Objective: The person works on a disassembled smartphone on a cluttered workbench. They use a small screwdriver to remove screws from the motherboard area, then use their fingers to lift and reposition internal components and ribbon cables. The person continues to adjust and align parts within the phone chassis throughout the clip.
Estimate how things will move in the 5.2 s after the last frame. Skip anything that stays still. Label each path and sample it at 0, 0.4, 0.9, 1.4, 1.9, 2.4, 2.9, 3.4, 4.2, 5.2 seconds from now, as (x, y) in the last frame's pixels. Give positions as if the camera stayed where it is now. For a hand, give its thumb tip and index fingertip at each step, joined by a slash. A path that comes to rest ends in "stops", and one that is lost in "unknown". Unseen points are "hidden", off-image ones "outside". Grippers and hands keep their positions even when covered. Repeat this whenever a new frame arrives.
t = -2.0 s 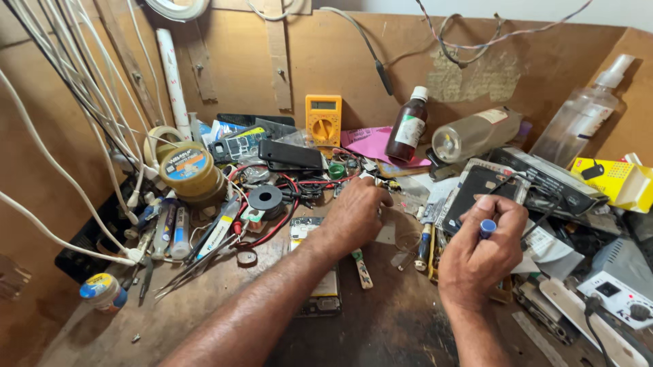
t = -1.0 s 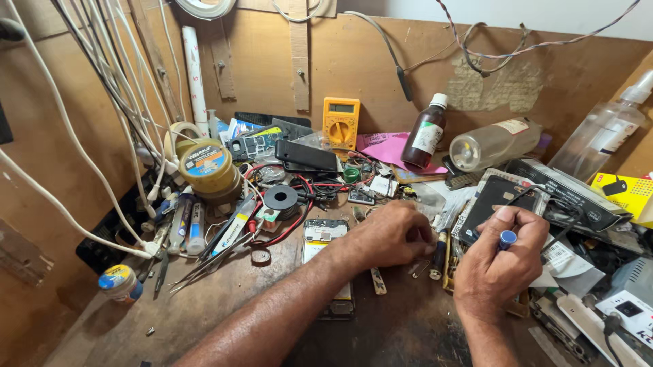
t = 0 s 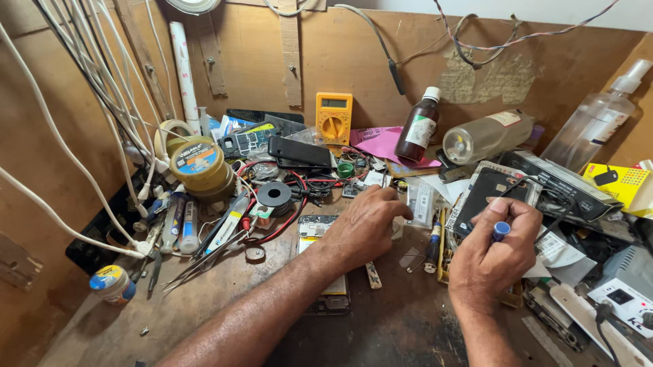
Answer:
small blue screwdriver: (500, 230) (500, 230) (499, 230) (496, 228) (488, 226) (483, 223) (488, 227) (523, 199) (571, 160) (449, 207)
small clear plastic case: (421, 202) (421, 202) (421, 202) (421, 202) (421, 202) (421, 202) (421, 202) (431, 189) (526, 179) (522, 192)
left hand: (385, 224)/(408, 217) (378, 210)/(389, 190) (422, 243)/(434, 198) (415, 238)/(435, 206) (407, 236)/(413, 200) (365, 210)/(368, 180) (340, 195)/(336, 177) (344, 198)/(340, 179) (346, 200)/(344, 180) (347, 203)/(346, 182)
right hand: (498, 200)/(495, 208) (498, 200)/(495, 211) (498, 199)/(495, 208) (494, 197)/(492, 206) (485, 197)/(488, 203) (480, 194)/(483, 203) (482, 200)/(484, 208) (420, 209)/(451, 215) (547, 182)/(568, 180) (457, 228)/(460, 219)

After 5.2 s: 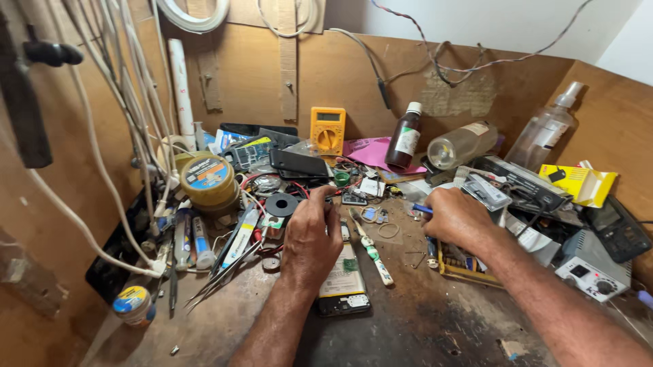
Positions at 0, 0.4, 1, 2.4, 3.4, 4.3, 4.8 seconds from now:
small blue screwdriver: (422, 209) (417, 207) (419, 214) (412, 233) (398, 229) (378, 226) (376, 220)
left hand: (333, 210)/(332, 190) (334, 207)/(331, 188) (336, 207)/(333, 187) (316, 195)/(308, 180) (318, 196)/(309, 179) (315, 204)/(311, 188) (313, 213)/(313, 205)
right hand: (431, 227)/(433, 220) (431, 229)/(435, 216) (432, 227)/(440, 222) (396, 246)/(403, 240) (390, 238)/(402, 234) (365, 224)/(370, 228) (364, 214)/(368, 216)

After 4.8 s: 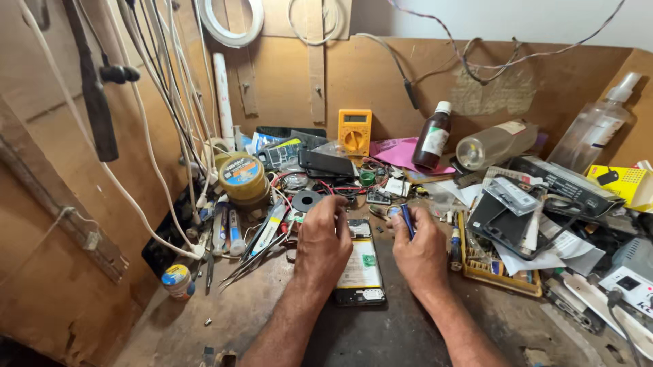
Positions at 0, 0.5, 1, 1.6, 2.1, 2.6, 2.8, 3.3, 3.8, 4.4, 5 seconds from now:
small blue screwdriver: (408, 221) (389, 231) (401, 232) (417, 230) (415, 234) (410, 235) (409, 236) (410, 219) (390, 213) (410, 205) (406, 196)
left hand: (343, 212)/(343, 204) (337, 215)/(340, 205) (338, 217)/(341, 205) (357, 234)/(361, 218) (375, 257)/(368, 233) (376, 250)/(370, 233) (376, 252)/(371, 233) (380, 256)/(374, 236) (378, 255)/(375, 230) (377, 254)/(373, 233) (392, 267)/(375, 234)
right hand: (395, 215)/(400, 218) (381, 240)/(387, 237) (381, 243)/(391, 237) (395, 233)/(406, 233) (398, 240)/(409, 240) (392, 245)/(404, 240) (392, 244)/(405, 238) (397, 222)/(407, 225) (379, 217)/(390, 210) (399, 204)/(399, 201) (399, 193)/(406, 187)

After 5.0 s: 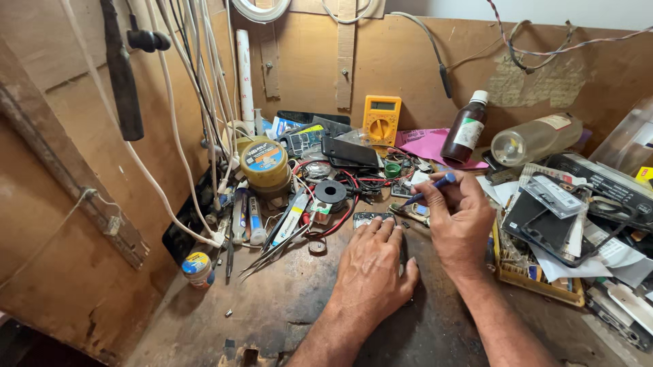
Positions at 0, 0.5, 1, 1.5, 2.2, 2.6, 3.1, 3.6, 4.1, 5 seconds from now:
small blue screwdriver: (431, 189) (423, 193) (423, 193) (421, 192) (410, 180) (415, 179) (414, 178) (414, 179) (411, 178) (420, 184)
left hand: (411, 262)/(394, 226) (407, 262)/(395, 228) (408, 261)/(396, 231) (408, 259)/(396, 232) (405, 238)/(364, 217) (410, 249)/(365, 212) (412, 247)/(372, 213) (408, 246)/(390, 237) (406, 242)/(392, 239) (395, 236)/(389, 237)
right hand: (423, 185)/(431, 179) (418, 189)/(431, 170) (420, 188)/(431, 170) (411, 188)/(422, 173) (393, 183)/(407, 167) (401, 182)/(412, 169) (401, 182)/(415, 168) (398, 186)/(414, 170) (399, 182)/(414, 167) (407, 182)/(418, 168)

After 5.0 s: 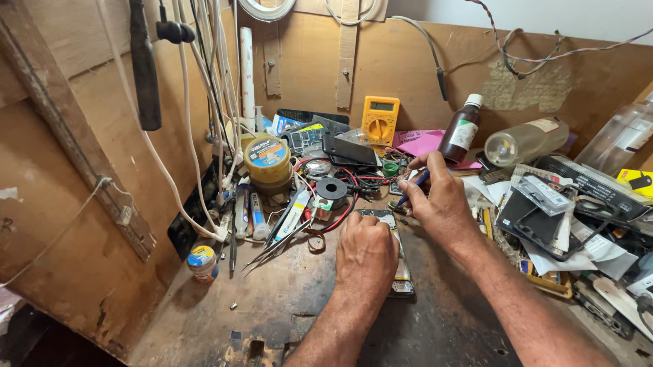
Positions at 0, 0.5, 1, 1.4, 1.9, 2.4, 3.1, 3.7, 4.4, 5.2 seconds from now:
small blue screwdriver: (415, 185) (411, 181) (407, 177) (406, 175) (405, 179) (404, 177) (421, 219) (409, 219) (419, 229) (427, 217)
opened smartphone with exposed battery: (390, 253) (391, 253) (391, 254) (391, 254) (391, 254) (391, 254) (388, 254) (377, 249) (378, 258) (351, 217)
left hand: (390, 235)/(384, 236) (388, 235)/(382, 237) (389, 236)/(384, 237) (389, 236)/(384, 237) (387, 237)/(382, 237) (387, 238)/(382, 238) (372, 227)/(369, 224) (352, 229)/(350, 204) (379, 216)/(378, 208) (368, 199)/(373, 192)
right hand: (403, 183)/(414, 169) (397, 182)/(409, 170) (396, 183)/(405, 171) (394, 184)/(405, 171) (387, 180)/(406, 159) (391, 184)/(403, 167) (400, 212)/(412, 220) (377, 225)/(396, 233) (390, 230)/(401, 225) (413, 198)/(412, 219)

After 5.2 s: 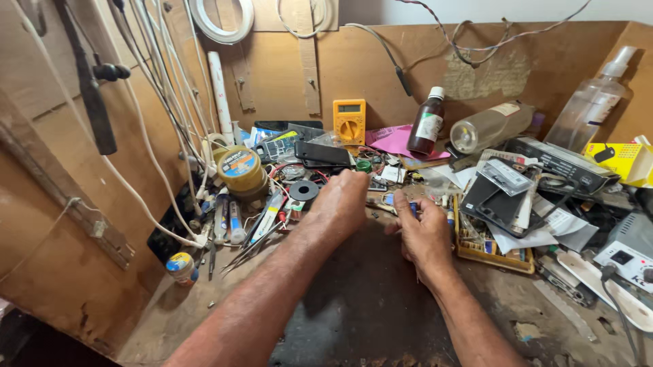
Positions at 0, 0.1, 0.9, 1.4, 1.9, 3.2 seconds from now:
small blue screwdriver: (413, 212) (413, 213) (412, 217) (413, 216) (393, 199) (389, 207)
opened smartphone with exposed battery: (342, 219) (335, 225) (352, 247) (356, 247) (353, 249) (347, 253)
left hand: (356, 200)/(361, 192) (347, 192)/(352, 183) (353, 209)/(351, 201) (356, 208)/(354, 200) (353, 209)/(357, 200) (346, 206)/(357, 208)
right hand: (398, 195)/(400, 216) (396, 199)/(399, 216) (396, 214)/(396, 220) (397, 212)/(398, 224) (376, 190)/(377, 205) (373, 204)/(367, 210)

